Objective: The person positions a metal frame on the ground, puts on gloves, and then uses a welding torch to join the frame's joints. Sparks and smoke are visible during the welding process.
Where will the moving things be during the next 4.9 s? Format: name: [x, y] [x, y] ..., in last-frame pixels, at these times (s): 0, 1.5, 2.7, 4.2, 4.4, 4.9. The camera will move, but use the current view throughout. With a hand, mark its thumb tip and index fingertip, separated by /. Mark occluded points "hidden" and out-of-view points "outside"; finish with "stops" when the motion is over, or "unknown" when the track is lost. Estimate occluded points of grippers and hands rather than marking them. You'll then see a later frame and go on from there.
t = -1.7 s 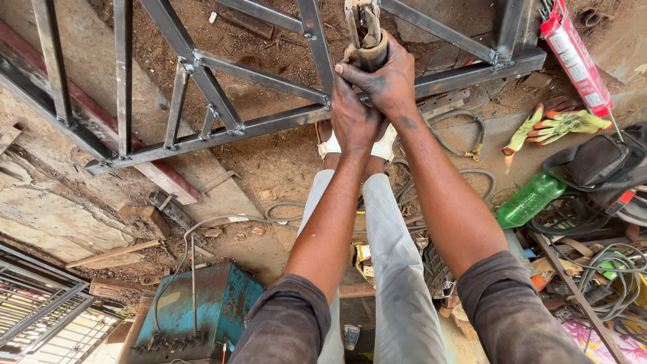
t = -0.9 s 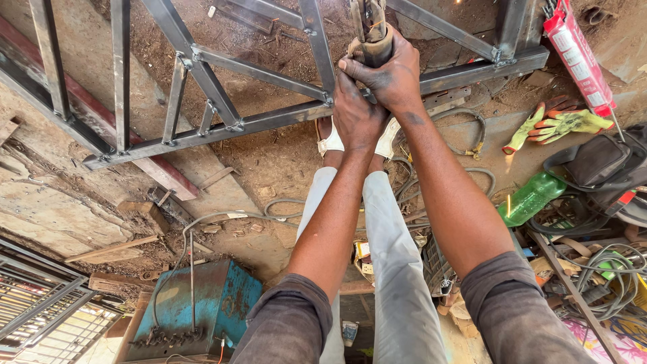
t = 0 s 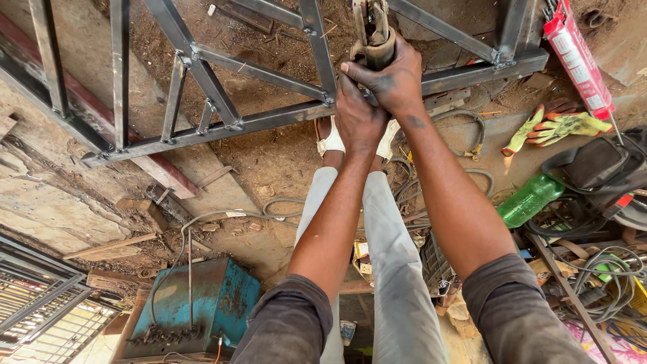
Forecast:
welding torch (electrode holder): [377, 48] [378, 47] [387, 53] [503, 106] stops
left hand: [381, 91]/[345, 64] [385, 89]/[353, 70] [377, 89]/[352, 64] [457, 124]/[469, 100] [460, 123]/[473, 99] [465, 120]/[477, 100]
right hand: [343, 65]/[363, 46] [344, 64]/[362, 44] [352, 66]/[370, 48] [472, 101]/[498, 89] stops

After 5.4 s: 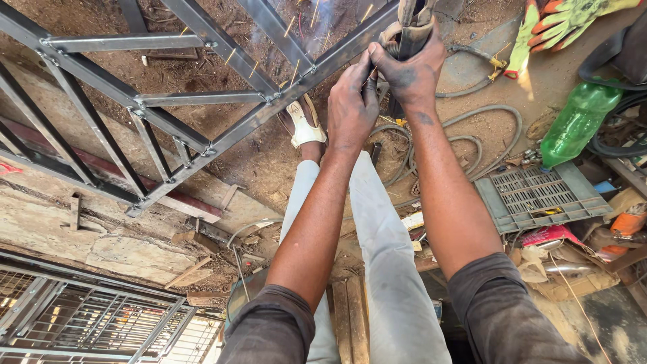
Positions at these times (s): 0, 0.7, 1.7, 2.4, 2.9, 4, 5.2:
welding torch (electrode holder): [412, 35] [416, 34] [420, 36] [421, 36] [424, 37] [413, 29] outside
left hand: [372, 73]/[368, 47] [373, 75]/[370, 48] [378, 72]/[375, 48] [382, 71]/[377, 46] [381, 72]/[377, 47] [358, 72]/[360, 43] outside
right hand: [373, 45]/[399, 20] [374, 45]/[405, 19] [379, 46]/[406, 26] [381, 45]/[408, 22] [382, 46]/[410, 24] [356, 55]/outside outside

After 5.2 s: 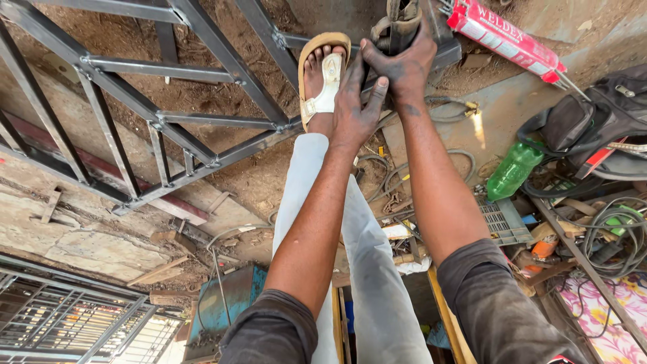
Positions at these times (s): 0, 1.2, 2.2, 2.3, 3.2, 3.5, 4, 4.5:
welding torch (electrode holder): [402, 30] [408, 22] [416, 23] [417, 26] [417, 24] [417, 22] stops
left hand: [385, 79]/[358, 47] [391, 76]/[365, 40] [395, 79]/[369, 47] [396, 81]/[370, 48] [397, 81]/[372, 49] [397, 79]/[371, 48] [395, 78]/[374, 44] [395, 74]/[370, 41]
right hand: [366, 42]/[393, 19] [369, 34]/[394, 10] [378, 36]/[409, 10] [379, 39]/[407, 13] [381, 39]/[407, 13] [380, 37]/[404, 11] [379, 36]/[409, 12] [379, 31]/[404, 5]

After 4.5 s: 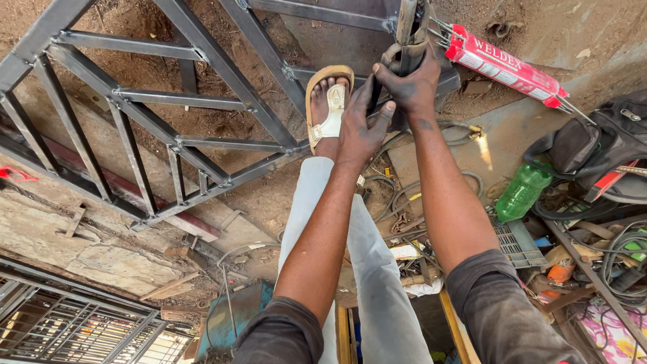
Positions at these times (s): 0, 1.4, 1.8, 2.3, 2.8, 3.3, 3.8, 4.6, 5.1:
welding torch (electrode holder): [410, 54] [408, 48] [404, 47] [287, 49] [245, 25] [243, 23] [242, 19] stops
left hand: [392, 104]/[369, 74] [392, 98]/[368, 68] [390, 97]/[364, 67] [318, 93]/[283, 75] [269, 61]/[247, 53] [265, 59]/[244, 50] [261, 56]/[242, 45] [260, 56]/[236, 48] [258, 54]/[232, 45]
right hand: [377, 65]/[400, 43] [377, 59]/[398, 40] [372, 61]/[396, 39] [270, 71]/[291, 33] [231, 47]/[245, 11] [230, 42]/[246, 11] [231, 41]/[245, 7] [227, 43]/[240, 13] [228, 43]/[243, 13]

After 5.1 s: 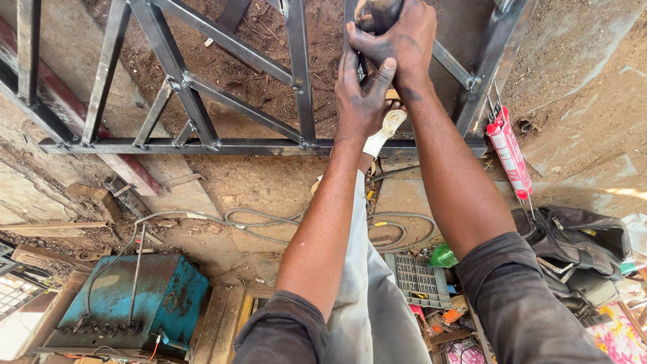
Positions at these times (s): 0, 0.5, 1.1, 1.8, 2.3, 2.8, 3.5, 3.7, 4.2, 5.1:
welding torch (electrode holder): [380, 13] [385, 12] [383, 11] [390, 9] [387, 7] [385, 7] [391, 4] stops
left hand: [394, 63]/[352, 28] [396, 63]/[354, 30] [395, 62]/[356, 28] [400, 62]/[362, 30] [398, 59]/[358, 25] [396, 55]/[352, 20] [398, 57]/[357, 29] [399, 58]/[360, 29] [398, 55]/[359, 27] [399, 52]/[358, 16]
right hand: [352, 25]/[385, 5] [356, 22]/[389, 2] [357, 25]/[387, 6] [361, 19]/[396, 5] [358, 22]/[387, 8] [357, 17]/outside [360, 15]/outside stops

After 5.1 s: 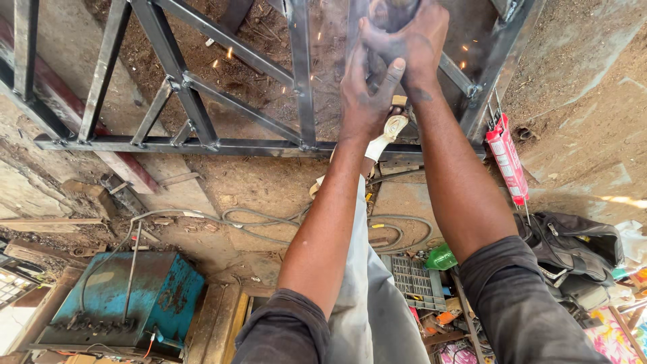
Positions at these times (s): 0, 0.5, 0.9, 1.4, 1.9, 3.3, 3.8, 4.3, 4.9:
welding torch (electrode holder): [398, 11] [402, 12] [400, 12] [399, 14] [441, 52] [612, 115] [584, 8] outside outside
left hand: [403, 61]/[363, 23] [404, 62]/[365, 26] [404, 63]/[363, 31] [405, 60]/[366, 22] [424, 112]/[390, 65] outside/[574, 135] [607, 36]/[538, 9] [597, 18]/outside [606, 17]/outside
right hand: [367, 19]/[401, 5] [369, 22]/[399, 6] [369, 21]/[396, 5] [372, 20]/[401, 4] [394, 66]/[435, 34] [635, 174]/[631, 124] [643, 105]/outside [632, 95]/outside [635, 88]/outside

